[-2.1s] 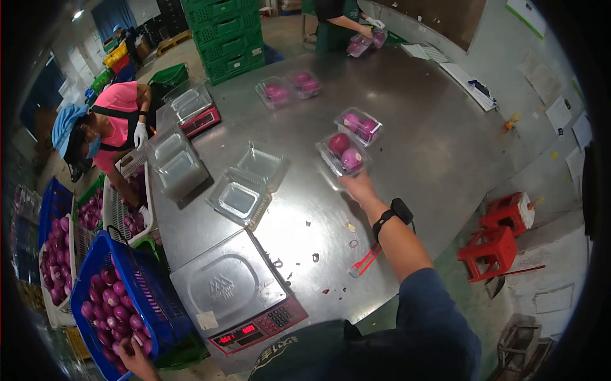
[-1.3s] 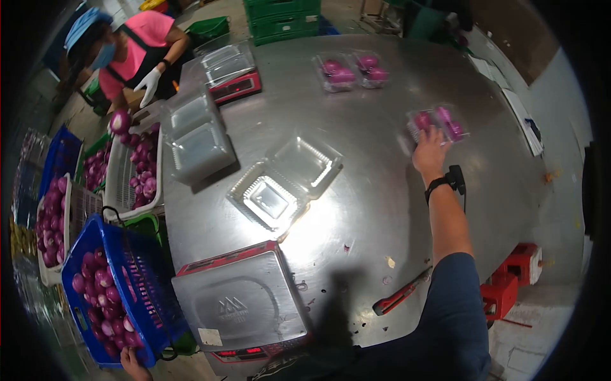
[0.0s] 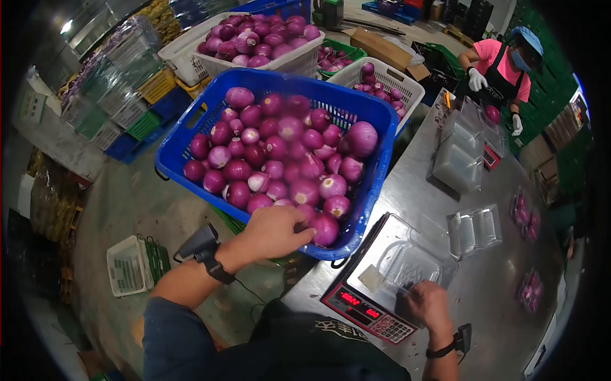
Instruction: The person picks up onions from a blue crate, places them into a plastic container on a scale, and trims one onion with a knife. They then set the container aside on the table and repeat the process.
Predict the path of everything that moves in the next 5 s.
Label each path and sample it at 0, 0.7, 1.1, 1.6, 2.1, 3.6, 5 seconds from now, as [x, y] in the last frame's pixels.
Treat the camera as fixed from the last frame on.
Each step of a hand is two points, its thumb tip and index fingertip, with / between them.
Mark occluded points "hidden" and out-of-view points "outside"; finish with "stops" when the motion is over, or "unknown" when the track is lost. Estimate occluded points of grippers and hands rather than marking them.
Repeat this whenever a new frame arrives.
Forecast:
red onion: [324, 229] [324, 229] [324, 233] [358, 183] [413, 274] stops
left hand: [308, 229]/[298, 222] [312, 217]/[330, 209] [316, 232]/[333, 227] [338, 200]/[369, 167] [306, 228]/[312, 204] [297, 225]/[302, 201] [308, 143]/[310, 116]
right hand: [408, 297]/[417, 292] [373, 294]/[381, 292] [373, 297]/[379, 297] [331, 219]/[395, 172] [395, 272]/[433, 267] [427, 335]/[429, 329] [429, 329]/[435, 324]

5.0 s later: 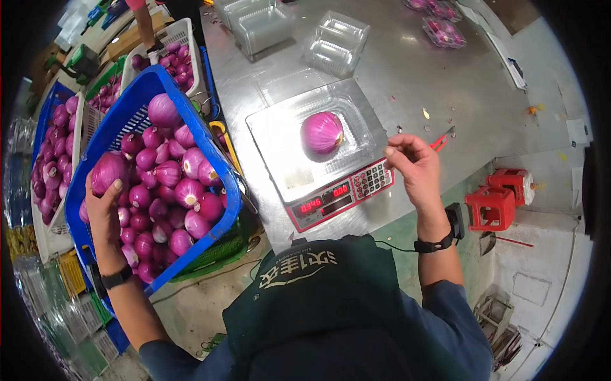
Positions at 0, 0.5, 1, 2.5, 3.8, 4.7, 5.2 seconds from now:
clear plastic clamshell container: [320, 129] [320, 129] [320, 129] [323, 143] [427, 44] [430, 34] [430, 34]
clear plastic clamshell container: [337, 44] [337, 44] [337, 44] [337, 44] [337, 44] [336, 45] [314, 128]
red onion: [323, 132] [323, 132] [320, 140] [314, 148] [434, 32] hidden hidden
red onion: [109, 173] [389, 170] [417, 135] [343, 126] [445, 44] hidden hidden
dark red onion: hidden hidden hidden hidden hidden [103, 275] [105, 243]
left hand: [119, 181]/[106, 163] [358, 199]/[337, 138] [346, 143]/[332, 121] [301, 184]/[298, 183] [321, 152]/[310, 147] [105, 277]/[102, 281] [116, 239]/[100, 246]
right hand: [389, 151]/[389, 141] [393, 195]/[377, 145] [415, 153]/[413, 116] [378, 162]/[364, 120] [429, 49]/[431, 50] [331, 57]/[339, 55] [325, 184]/[326, 166]

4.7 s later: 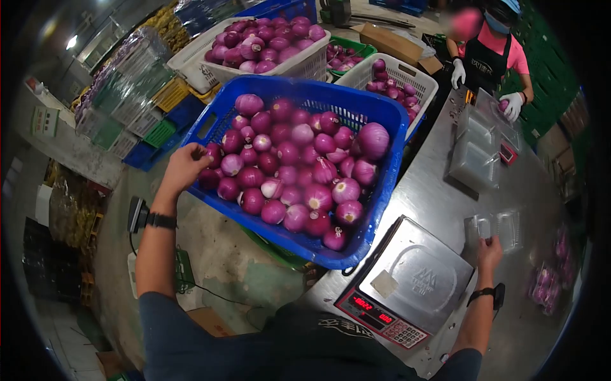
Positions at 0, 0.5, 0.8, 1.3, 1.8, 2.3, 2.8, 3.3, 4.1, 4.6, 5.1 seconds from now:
clear plastic clamshell container: [493, 231] [425, 272] stops
dark red onion: [210, 155] [233, 138] [254, 129] [395, 247] [432, 290] [440, 293] [443, 303] [442, 317] [448, 319] [428, 299] [424, 299]
light purple onion: hidden hidden hidden hidden [282, 134] [310, 195] [407, 299] [417, 301] [409, 297] [409, 295] [401, 290]
left hand: [210, 159]/[203, 155] [242, 148]/[226, 132] [259, 138]/[267, 132] [303, 161]/[288, 143] [290, 160]/[284, 136] [295, 233]/[325, 166] [407, 319]/[428, 292] [420, 325]/[441, 300] [298, 307]/[296, 298] [407, 306]/[420, 285] [369, 307]/[370, 280]
right hand: [482, 239]/[487, 245] [392, 311]/[406, 305] [363, 254]/[384, 235] [390, 251]/[405, 228] [456, 300]/[436, 273] [434, 316]/[454, 278] [429, 319]/[462, 294] [465, 327]/[446, 310] [445, 333]/[463, 311] [417, 316]/[442, 295] [460, 301]/[468, 295]

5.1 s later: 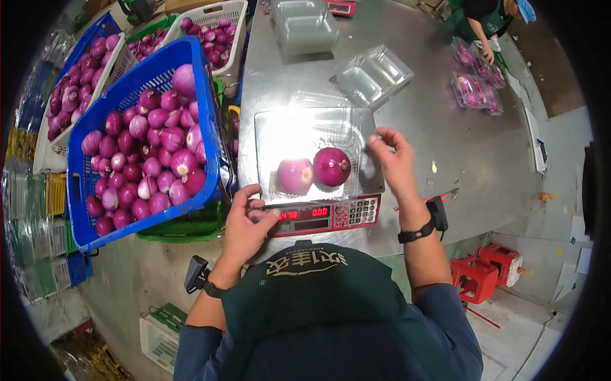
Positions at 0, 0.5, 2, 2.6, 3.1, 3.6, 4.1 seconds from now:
clear plastic clamshell container: [315, 157] [316, 156] [444, 150] [465, 135] [485, 94] [512, 74] hidden
dark red onion: [331, 167] [331, 167] [441, 155] [448, 144] hidden hidden hidden
light purple onion: [295, 175] [295, 175] [431, 141] [438, 130] [478, 90] hidden hidden
left hand: [277, 213]/[259, 189] [276, 205]/[275, 190] [176, 168]/[169, 167] [172, 174]/[163, 174] [174, 171]/[161, 176] [169, 172]/[169, 178] [173, 177]/[168, 182]
right hand: [370, 141]/[376, 132] [362, 146]/[367, 110] [451, 154]/[444, 163] [431, 159]/[439, 138] [480, 109]/[486, 98] [403, 91]/[402, 82] [356, 90]/[359, 92]

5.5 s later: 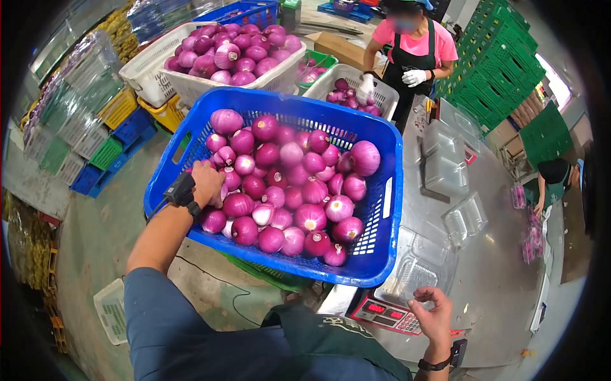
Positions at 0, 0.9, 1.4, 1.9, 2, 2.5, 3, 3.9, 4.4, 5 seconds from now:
clear plastic clamshell container: [420, 270] [420, 270] [420, 270] [420, 270] [420, 270] [420, 270] [420, 270] [425, 285] [435, 290] [477, 296]
red onion: [217, 190] [433, 267] [459, 286] [456, 284] [457, 284] [447, 285] [438, 285] [438, 285] [444, 293] [477, 301]
red onion: [265, 128] [273, 119] [262, 122] [307, 185] [340, 222] [422, 285] [412, 285] [412, 285] [421, 288] [473, 287]
left hand: [217, 207]/[216, 181] [303, 132]/[282, 119] [276, 116]/[258, 112] [296, 178]/[348, 164] [354, 240]/[382, 195] [434, 305]/[444, 281] [410, 303]/[408, 281] [400, 300]/[397, 298] [411, 298]/[413, 289] [435, 313]/[432, 305]
right hand: [410, 303]/[419, 293] [434, 274]/[444, 246] [481, 285]/[460, 274] [477, 287]/[458, 277] [473, 291]/[461, 277] [444, 301]/[464, 280] [454, 292]/[463, 284] [445, 316]/[458, 290] [446, 317]/[448, 303] [484, 303]/[476, 300]

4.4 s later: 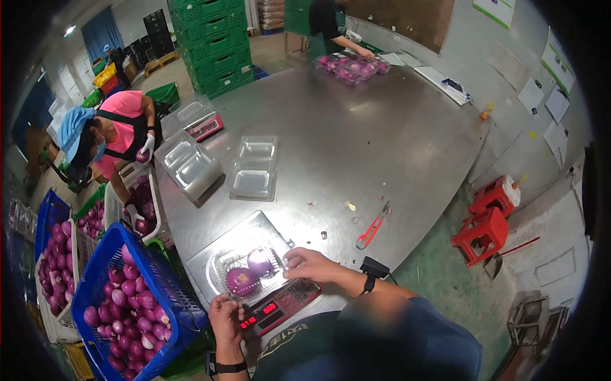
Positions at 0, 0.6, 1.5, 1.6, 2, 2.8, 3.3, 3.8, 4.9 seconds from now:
clear plastic clamshell container: [250, 271] [330, 199] [360, 105] [363, 94] stops
clear plastic clamshell container: [255, 168] [255, 168] [250, 168] [248, 172] [247, 175] [236, 260] stops
red onion: [261, 262] [342, 195] hidden hidden hidden hidden hidden hidden hidden
red onion: [241, 281] [320, 195] hidden hidden hidden hidden hidden hidden hidden
red onion: hidden hidden [106, 361] [106, 361] [112, 360] [110, 337] [170, 316] [205, 287] [221, 277]
left hand: [233, 302]/[226, 296] [267, 287]/[263, 282] [119, 366]/[115, 363] [110, 373]/[107, 374] [118, 363]/[107, 356] [114, 352]/[98, 322] [120, 343]/[114, 325] [111, 340]/[110, 342] [158, 351]/[150, 338]
right hand: [286, 275]/[285, 256] [347, 189]/[341, 195] [248, 192]/[254, 191] [250, 190]/[253, 188] [248, 189]/[253, 185] [185, 338]/[171, 307] [162, 337]/[156, 294] [190, 302]/[200, 265] [208, 291]/[219, 256]

